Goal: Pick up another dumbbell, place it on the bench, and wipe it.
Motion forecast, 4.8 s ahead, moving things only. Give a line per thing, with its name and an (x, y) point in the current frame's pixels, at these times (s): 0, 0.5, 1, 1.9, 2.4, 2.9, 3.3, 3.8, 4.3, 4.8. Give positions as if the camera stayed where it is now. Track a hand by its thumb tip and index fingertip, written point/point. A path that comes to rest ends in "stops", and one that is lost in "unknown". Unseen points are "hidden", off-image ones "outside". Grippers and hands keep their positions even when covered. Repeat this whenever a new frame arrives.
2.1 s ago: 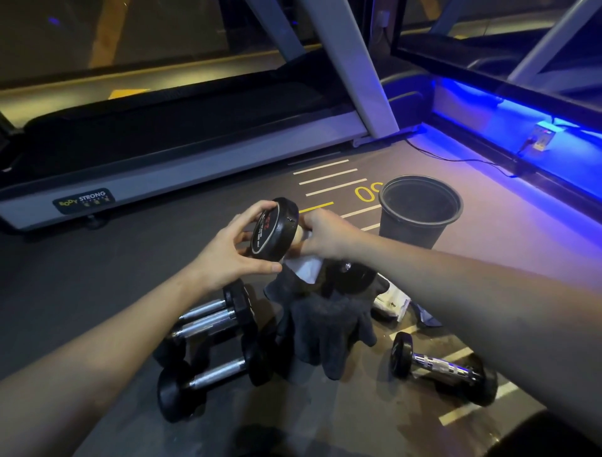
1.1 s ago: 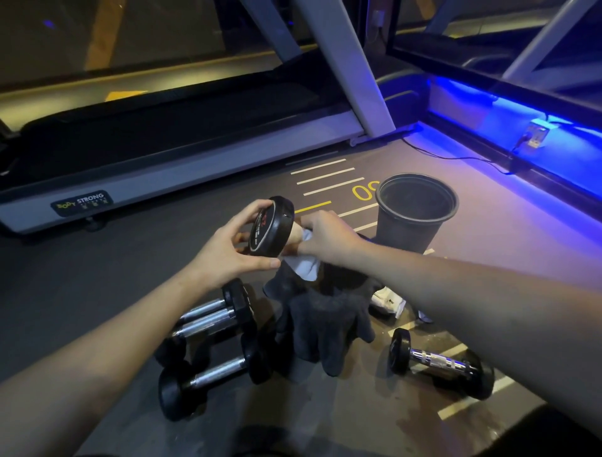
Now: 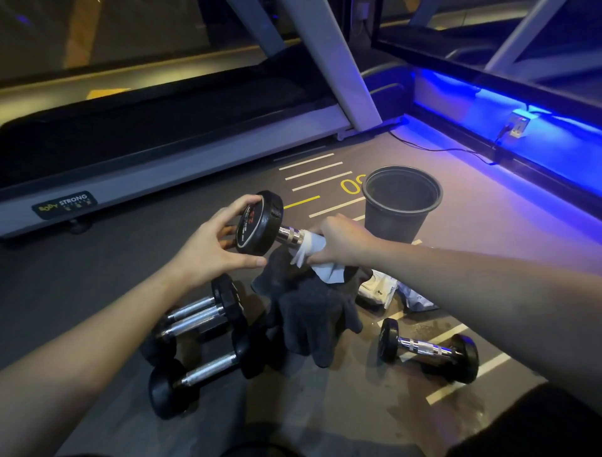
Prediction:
small black dumbbell with chrome handle: (299, 239) (297, 241) (300, 242) (297, 241) (299, 245) (306, 244) stops
white cleaning wipe: (317, 258) (303, 256) (312, 256) (320, 261) (323, 264) (328, 264) (324, 265) (326, 268) (309, 269) (332, 265)
left hand: (264, 266)/(263, 200) (264, 265)/(264, 199) (263, 269)/(261, 203) (260, 271)/(257, 207) (259, 277)/(258, 211) (264, 272)/(268, 204) (263, 275)/(267, 208) (269, 272)/(278, 206) (272, 273)/(281, 205) (268, 277)/(275, 208)
right hand: (307, 259)/(321, 252) (278, 249)/(298, 239) (302, 260)/(308, 247) (312, 259)/(316, 249) (315, 261)/(321, 255) (320, 268)/(322, 255) (320, 260)/(323, 251) (312, 261)/(329, 251) (282, 248)/(298, 239) (318, 269)/(327, 256)

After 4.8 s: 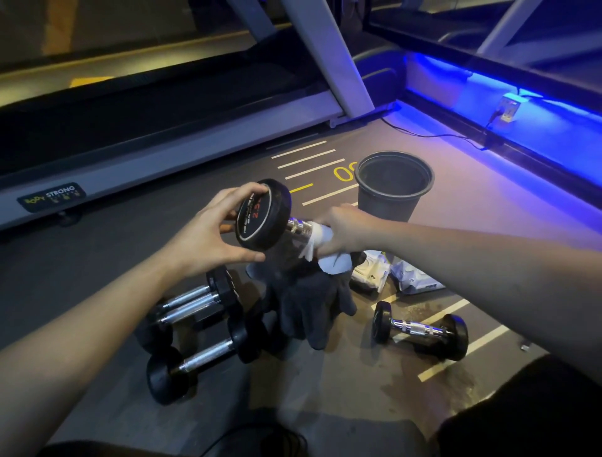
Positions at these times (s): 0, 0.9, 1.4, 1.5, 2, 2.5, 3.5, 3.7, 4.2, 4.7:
small black dumbbell with chrome handle: (303, 229) (290, 228) (281, 231) (279, 233) (286, 228) (388, 231) (436, 338) (422, 360) (422, 372) (421, 371)
white cleaning wipe: (325, 248) (344, 231) (325, 239) (322, 241) (331, 236) (438, 231) (485, 358) (468, 383) (463, 391) (463, 386)
left hand: (261, 260)/(266, 190) (249, 260)/(242, 194) (248, 256)/(231, 200) (249, 249)/(229, 190) (249, 253)/(248, 205) (361, 259)/(356, 207) (405, 357)/(410, 312) (391, 374)/(400, 334) (392, 388)/(401, 344) (395, 382)/(392, 335)
right hand: (312, 253)/(320, 239) (333, 227)/(345, 189) (313, 240)/(333, 203) (313, 241)/(324, 201) (329, 235)/(322, 201) (428, 244)/(429, 207) (478, 358)/(474, 326) (462, 381)/(458, 347) (458, 391)/(454, 360) (457, 390)/(457, 356)

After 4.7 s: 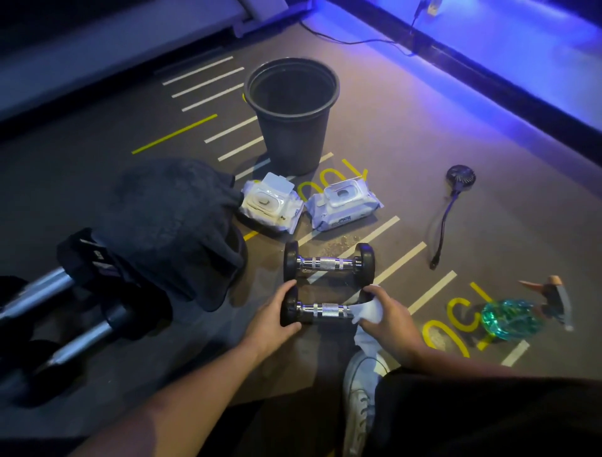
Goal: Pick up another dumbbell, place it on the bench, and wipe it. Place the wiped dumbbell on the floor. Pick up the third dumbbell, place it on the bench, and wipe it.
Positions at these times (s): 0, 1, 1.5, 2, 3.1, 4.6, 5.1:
larger black dumbbell with chrome handle: (34, 294) (34, 294) (34, 294) (34, 294) (23, 299) (110, 157) (113, 166)
white cleaning wipe: (367, 318) (229, 206) (22, 295) (77, 301) (71, 272) (179, 149) (186, 157)
left hand: (300, 327)/(296, 280) (98, 256)/(74, 160) outside outside outside (49, 186)/(38, 143) (75, 210)/(30, 124)
right hand: (361, 324)/(363, 290) (227, 221)/(182, 156) (21, 311)/outside (81, 312)/(49, 283) (74, 281)/(48, 259) (170, 153)/(152, 116) (170, 167)/(155, 115)

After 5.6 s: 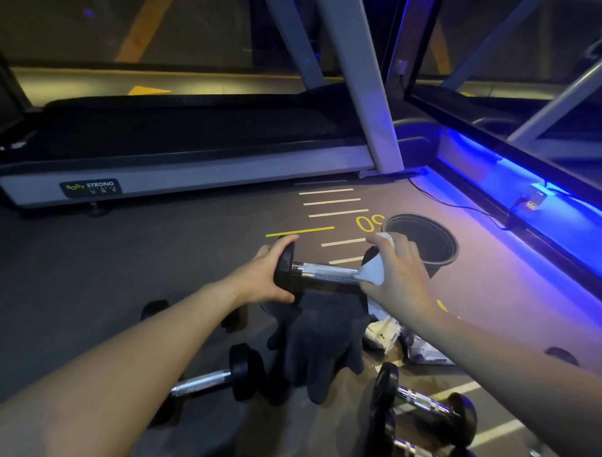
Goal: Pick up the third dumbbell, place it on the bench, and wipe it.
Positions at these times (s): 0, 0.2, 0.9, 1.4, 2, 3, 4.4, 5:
white cleaning wipe: (374, 272) (350, 273) (314, 276) (317, 279) (320, 284) (313, 290) (304, 277) (323, 290)
right hand: (363, 284)/(369, 242) (338, 285)/(342, 242) (305, 299)/(314, 232) (306, 297)/(313, 261) (309, 282)/(323, 271) (298, 277)/(307, 273) (305, 285)/(305, 266) (304, 290)/(314, 278)

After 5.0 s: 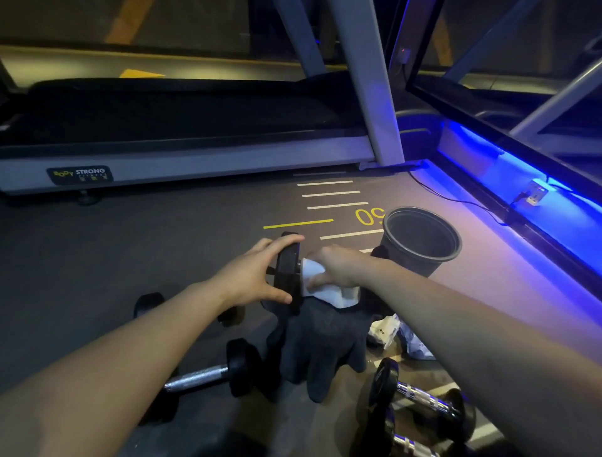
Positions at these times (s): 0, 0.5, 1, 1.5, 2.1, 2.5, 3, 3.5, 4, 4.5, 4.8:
white cleaning wipe: (325, 286) (357, 284) (347, 274) (363, 285) (365, 287) (360, 288) (362, 286) (363, 279) (376, 269) stops
left hand: (291, 300)/(303, 235) (293, 300)/(308, 234) (291, 298)/(303, 233) (291, 299)/(303, 235) (292, 300)/(304, 236) (292, 301)/(304, 236) (291, 299)/(302, 236) (291, 299)/(303, 236) (307, 277)/(303, 238) (310, 277)/(300, 232) (306, 281)/(296, 224)
right hand: (306, 286)/(316, 274) (353, 291)/(362, 267) (361, 273)/(361, 269) (360, 295)/(365, 273) (361, 290)/(363, 268) (357, 291)/(364, 275) (357, 296)/(364, 273) (358, 275)/(358, 259) (380, 267)/(373, 249) (378, 280)/(380, 245) (376, 281)/(379, 243)

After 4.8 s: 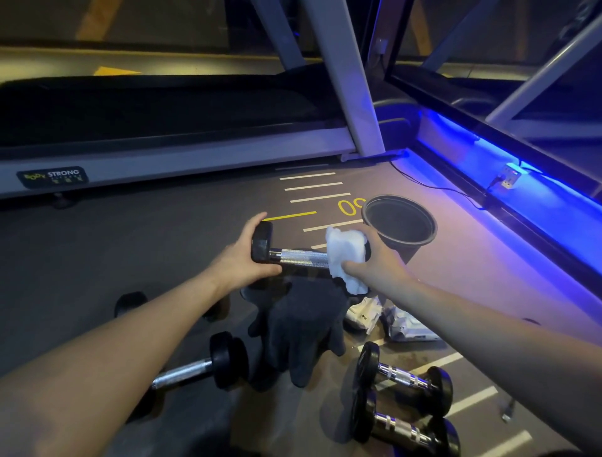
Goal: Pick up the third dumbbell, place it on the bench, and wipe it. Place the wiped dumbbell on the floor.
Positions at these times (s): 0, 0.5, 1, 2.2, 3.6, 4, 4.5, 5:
larger black dumbbell with chrome handle: (308, 258) (311, 260) (370, 277) (421, 383) (427, 397) (429, 399) (429, 399) hidden
white cleaning wipe: (346, 255) (349, 257) (421, 281) (467, 389) (449, 370) (417, 329) (302, 290) (186, 331)
left hand: (280, 269)/(268, 214) (274, 272)/(267, 220) (332, 286)/(323, 224) (403, 390)/(388, 333) (401, 392)/(380, 322) (386, 358)/(372, 289) (248, 293)/(243, 230) (138, 348)/(132, 295)
right hand: (347, 265)/(349, 228) (354, 269)/(355, 233) (424, 300)/(427, 259) (470, 404)/(469, 372) (456, 378)/(452, 360) (420, 337)/(409, 315) (300, 293)/(296, 275) (181, 335)/(188, 330)

